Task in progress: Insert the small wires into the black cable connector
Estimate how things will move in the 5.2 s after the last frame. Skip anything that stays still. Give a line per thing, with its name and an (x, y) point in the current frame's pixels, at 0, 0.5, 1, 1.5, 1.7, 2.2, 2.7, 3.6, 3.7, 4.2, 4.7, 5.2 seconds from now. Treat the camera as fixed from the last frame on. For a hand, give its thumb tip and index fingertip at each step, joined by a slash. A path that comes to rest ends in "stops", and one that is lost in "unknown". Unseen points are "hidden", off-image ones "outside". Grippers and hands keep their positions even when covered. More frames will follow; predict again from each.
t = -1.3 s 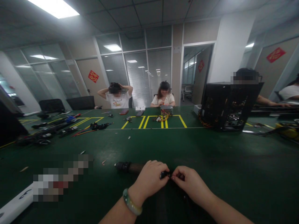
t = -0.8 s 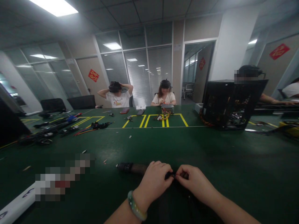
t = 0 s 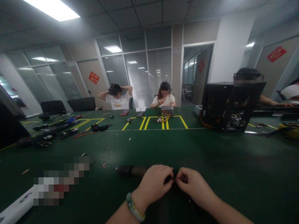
left hand: (171, 182)/(173, 179) (171, 180)/(172, 177) (171, 180)/(174, 178) (170, 181)/(174, 177) (171, 181)/(173, 178) (174, 180)/(173, 177) (172, 175)/(173, 173) (171, 176)/(173, 173) (171, 177)/(173, 173) (171, 175)/(173, 172) stops

